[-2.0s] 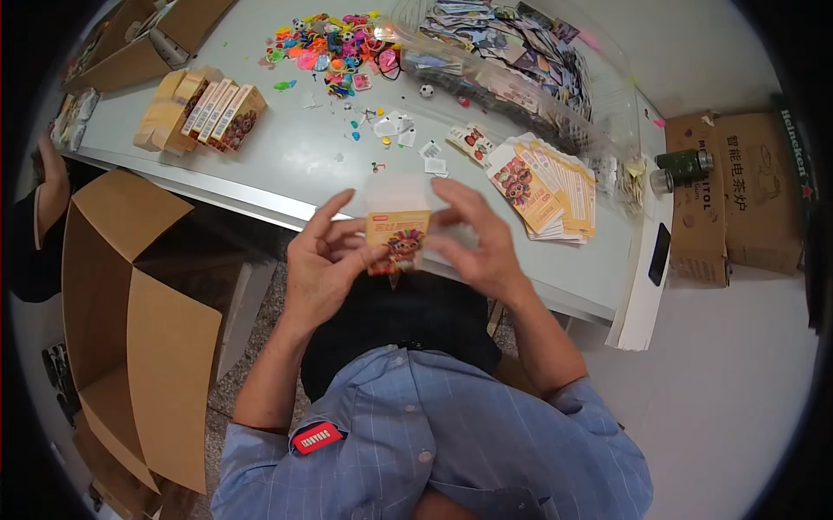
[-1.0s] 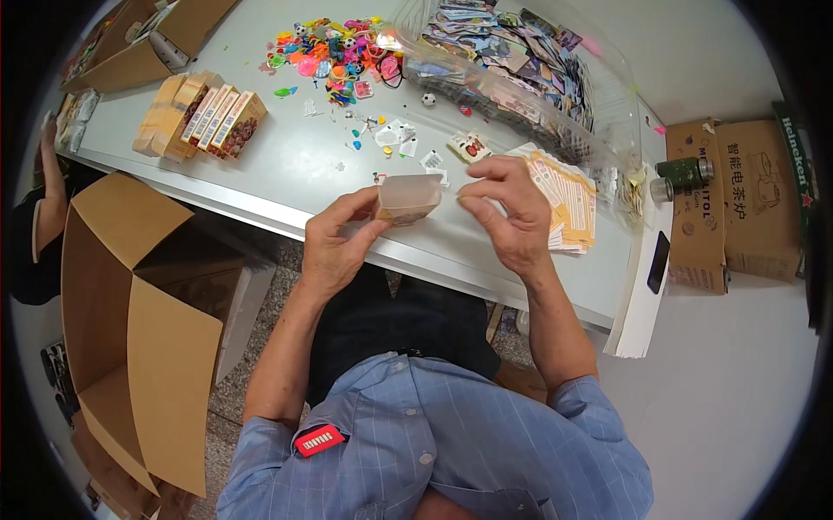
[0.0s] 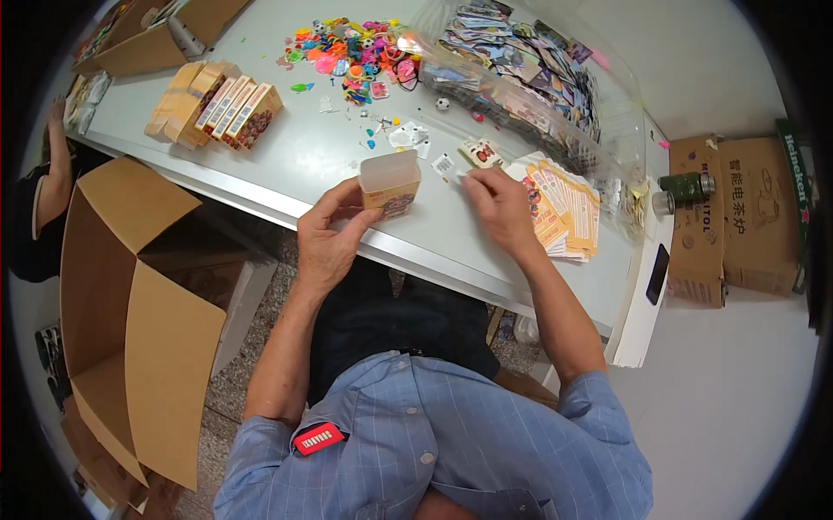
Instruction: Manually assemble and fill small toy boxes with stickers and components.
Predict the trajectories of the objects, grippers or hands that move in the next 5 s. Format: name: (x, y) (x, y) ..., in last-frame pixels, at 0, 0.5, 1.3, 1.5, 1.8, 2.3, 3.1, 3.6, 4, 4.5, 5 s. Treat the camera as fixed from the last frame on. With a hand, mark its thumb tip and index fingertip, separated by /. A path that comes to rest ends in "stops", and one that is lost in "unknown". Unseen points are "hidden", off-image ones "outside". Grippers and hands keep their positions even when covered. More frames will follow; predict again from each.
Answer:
orange printed toy box: (391, 186) (426, 208) (423, 196) (425, 201) (428, 219) (430, 217) (428, 206) (420, 198) (427, 199) (426, 201) (417, 201)
purple picture card: hidden hidden hidden hidden hidden hidden hidden (562, 48) (467, 133) (430, 183) (417, 199)
small cartoon sticker: (480, 155) (439, 205) hidden hidden hidden hidden hidden hidden hidden hidden hidden
left hand: (375, 213)/(363, 180) (408, 220)/(414, 191) (402, 221)/(396, 191) (403, 222)/(400, 193) (395, 231)/(403, 204) (396, 231)/(401, 202) (404, 227)/(401, 198) (402, 224)/(397, 195) (405, 221)/(403, 189) (405, 223)/(402, 192) (391, 228)/(388, 196)
right hand: (470, 184)/(467, 178) (459, 214)/(451, 202) (514, 65)/(511, 49) (512, 62)/(504, 45) (512, 65)/(505, 38) (504, 55)/(506, 36) (541, 101)/(537, 81) (589, 62)/(587, 54) (512, 145)/(512, 114) (465, 182)/(455, 165) (396, 102)/(396, 84)

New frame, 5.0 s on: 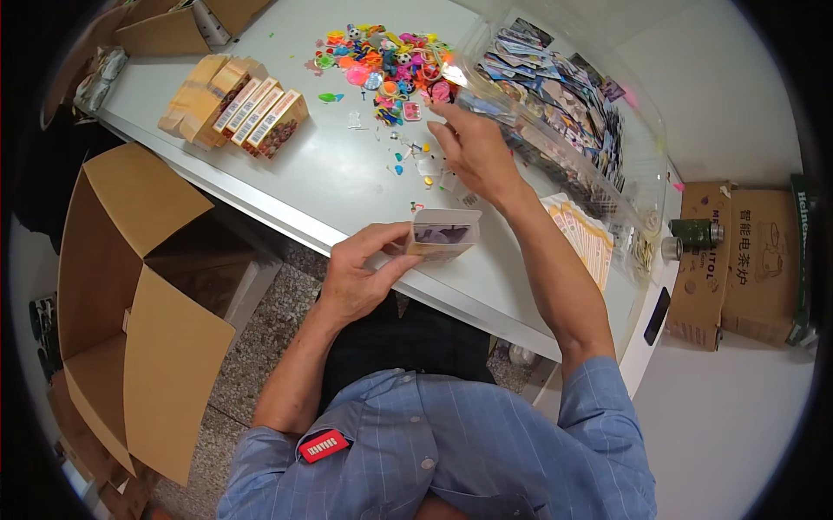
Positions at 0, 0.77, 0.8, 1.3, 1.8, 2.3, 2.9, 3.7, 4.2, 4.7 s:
orange printed toy box: (442, 237) (355, 190) (356, 190) (358, 188) (360, 189) (363, 187) (358, 196) (357, 218) (360, 224) (360, 227)
purple picture card: (442, 234) (361, 184) (361, 184) (365, 179) (358, 179) (370, 179) (362, 185) hidden hidden hidden
pink square plastic toy: (411, 110) (397, 110) (396, 109) (399, 110) (381, 158) hidden hidden hidden hidden hidden
left hand: (413, 260)/(414, 227) (348, 219)/(340, 187) (348, 219)/(340, 188) (351, 217)/(340, 186) (356, 215)/(346, 184) (357, 215)/(347, 184) (311, 188)/(325, 168) (349, 195)/(355, 178) (361, 190)/(367, 182) (365, 184)/(369, 185)
right hand: (431, 128)/(432, 108) (401, 118)/(404, 112) (396, 117)/(400, 111) (396, 115)/(394, 106) (379, 167)/(369, 160) (399, 142)/(393, 136) (383, 177)/(374, 174) (384, 211)/(379, 190) (388, 211)/(383, 196) (395, 199)/(387, 192)

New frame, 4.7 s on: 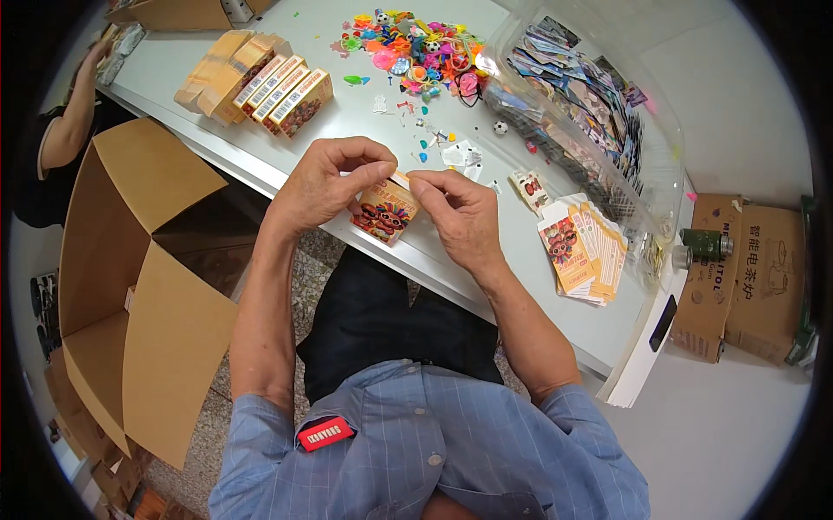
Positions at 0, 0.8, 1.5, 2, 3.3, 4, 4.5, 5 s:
orange printed toy box: (385, 211) (385, 214) (331, 111) (321, 100) (327, 106) stops
orange printed toy box: (566, 248) (566, 248) (566, 248) (566, 248) (445, 306) (464, 235) (466, 266) (465, 276)
left hand: (389, 169)/(393, 170) (379, 196)/(385, 184) (318, 137)/(309, 119) (298, 145)/(279, 135) (475, 341)/(485, 274) (452, 236)/(462, 189) (444, 261)/(461, 242) (448, 275)/(461, 259)
right hand: (418, 186)/(410, 178) (408, 213)/(406, 198) (325, 151)/(344, 112) (307, 122)/(331, 84) (477, 313)/(466, 308) (484, 242)/(503, 210) (480, 279)/(491, 268) (476, 293)/(483, 274)

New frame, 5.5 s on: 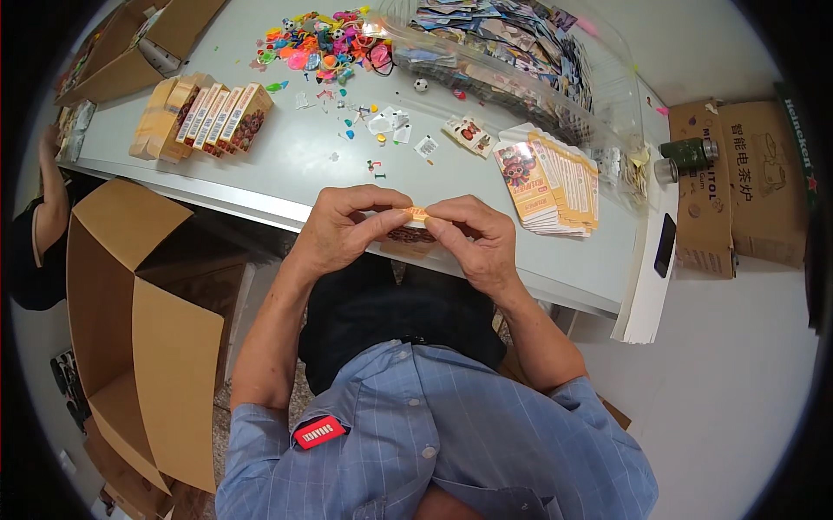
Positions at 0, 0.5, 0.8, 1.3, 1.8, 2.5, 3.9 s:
orange printed toy box: (411, 227) (409, 233) (408, 220) (406, 228) (393, 254) (413, 197) (420, 200)
left hand: (401, 214)/(407, 209) (403, 204)/(406, 191) (401, 194)/(408, 183) (387, 225)/(398, 211) (384, 230)/(396, 217) (402, 184)/(415, 169) (393, 200)/(411, 184)
right hand: (433, 228)/(428, 214) (441, 210)/(436, 204) (433, 208)/(432, 196) (423, 231)/(425, 220) (416, 236)/(416, 229) (438, 190)/(440, 178) (438, 212)/(433, 195)

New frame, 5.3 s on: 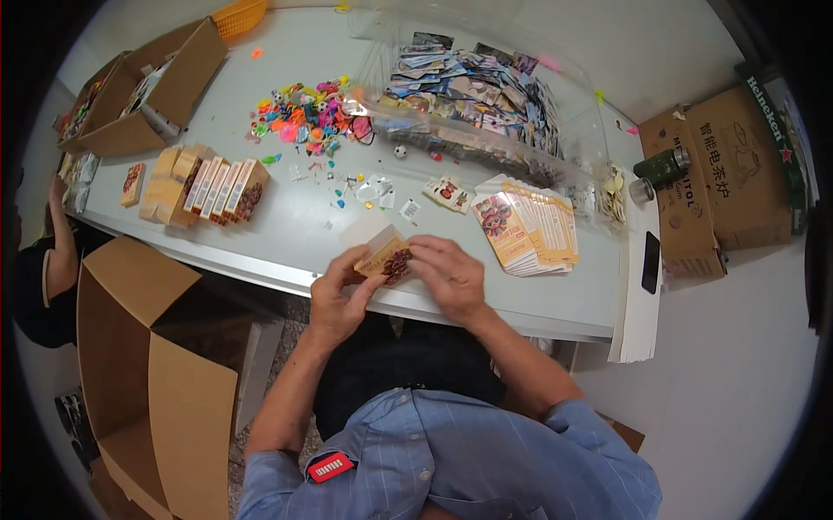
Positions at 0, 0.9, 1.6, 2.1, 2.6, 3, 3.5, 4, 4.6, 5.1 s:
orange printed toy box: (383, 253) (409, 265) (405, 261) (406, 265) (417, 282) (415, 278) (389, 273) (395, 269) (419, 270) (395, 276)
blue picture card: hidden hidden hidden (524, 118) (444, 234) (415, 269) (387, 260) (394, 254) (418, 265) (392, 265)
small cartoon sticker: (448, 194) (448, 194) (448, 194) (448, 194) (448, 194) (448, 194) (448, 194) (442, 195) (433, 259) hidden
left hand: (379, 279)/(363, 245) (391, 288)/(378, 262) (385, 285)/(376, 261) (386, 290)/(376, 264) (398, 296)/(389, 269) (394, 294)/(388, 268) (370, 292)/(356, 263) (377, 287)/(364, 257) (396, 290)/(391, 266) (385, 293)/(375, 268)
right hand: (415, 266)/(412, 252) (477, 100)/(478, 72) (510, 97)/(485, 67) (539, 113)/(547, 93) (460, 230)/(467, 207) (443, 273)/(441, 262) (441, 207)/(445, 186) (452, 204)/(453, 201) (447, 251)/(445, 245) (414, 270)/(406, 259)

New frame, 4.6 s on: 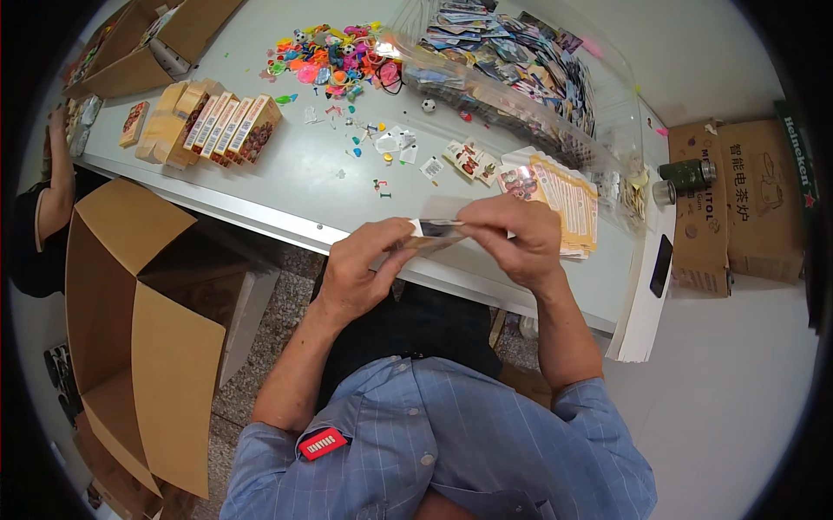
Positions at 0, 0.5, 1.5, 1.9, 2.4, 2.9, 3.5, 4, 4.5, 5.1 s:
orange printed toy box: (436, 234) (409, 237) (389, 225) (392, 211) (400, 213) (397, 212) (404, 212) (394, 216) (347, 197) (352, 187)
blue picture card: (436, 229) (408, 226) (388, 211) (389, 194) (395, 203) (386, 203) (393, 203) (390, 205) (344, 184) (348, 182)
miniature soccer ball: (428, 107) (428, 107) (428, 107) (428, 107) (428, 107) (427, 110) (409, 198) hidden hidden hidden
small white packet: (409, 153) (409, 153) (412, 139) (447, 144) (404, 201) (398, 200) hidden hidden hidden hidden
left hand: (407, 253)/(406, 226) (395, 254)/(388, 226) (371, 251)/(354, 219) (373, 235)/(356, 201) (389, 237)/(376, 208) (380, 235)/(363, 206) (387, 236)/(371, 205) (381, 236)/(365, 206) (335, 225)/(311, 198) (346, 216)/(323, 190)
right hand: (471, 218)/(470, 211) (432, 234)/(424, 221) (423, 150)/(422, 142) (456, 148)/(452, 156) (428, 209)/(425, 196) (427, 116)/(436, 106) (424, 214)/(413, 177) (410, 214)/(401, 192) (357, 93)/(379, 63) (358, 197)/(358, 173)

